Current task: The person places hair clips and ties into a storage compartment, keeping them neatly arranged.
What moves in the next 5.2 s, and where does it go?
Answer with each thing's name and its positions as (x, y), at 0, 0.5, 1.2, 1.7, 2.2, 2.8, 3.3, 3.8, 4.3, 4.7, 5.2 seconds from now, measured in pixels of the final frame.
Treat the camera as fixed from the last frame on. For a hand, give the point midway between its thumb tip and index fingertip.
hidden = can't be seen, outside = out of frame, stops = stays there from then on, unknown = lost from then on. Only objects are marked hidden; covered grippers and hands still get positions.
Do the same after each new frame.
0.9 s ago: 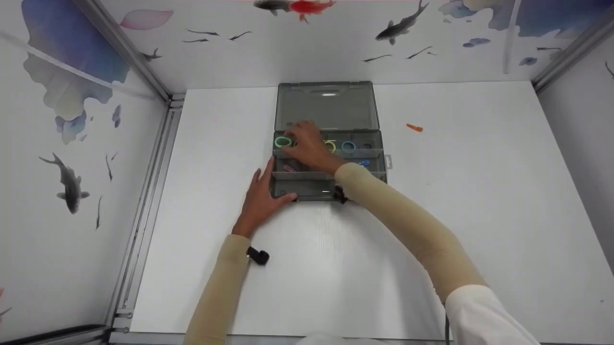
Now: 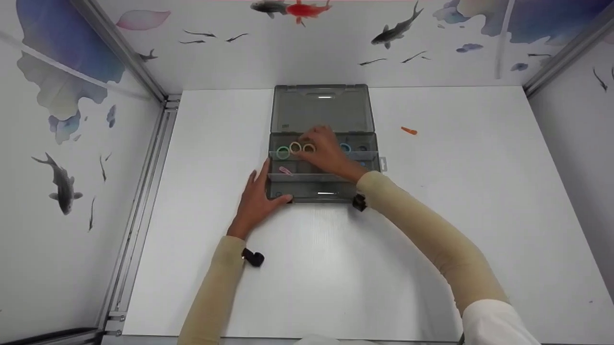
orange hair clip: (409, 130) (409, 130) (409, 130) (409, 130) (409, 130) (409, 130) (409, 130) (409, 130) (409, 131) (401, 137) (391, 143)
right hand: (302, 150) (328, 148) (361, 149) (387, 142) (410, 140) (418, 139) (417, 135) (416, 134) (417, 137) (411, 143) (400, 148)

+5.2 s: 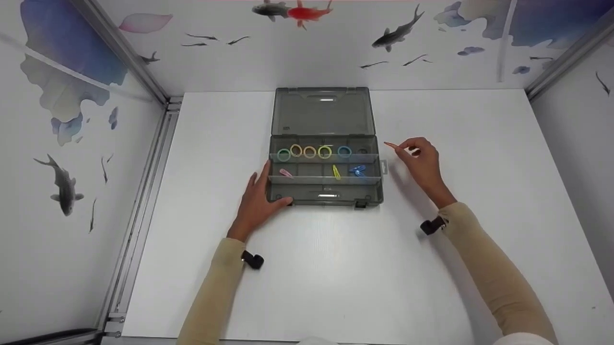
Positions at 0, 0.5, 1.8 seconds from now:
orange hair clip: (391, 146) (371, 163) hidden
right hand: (401, 150) (378, 166) (329, 172)

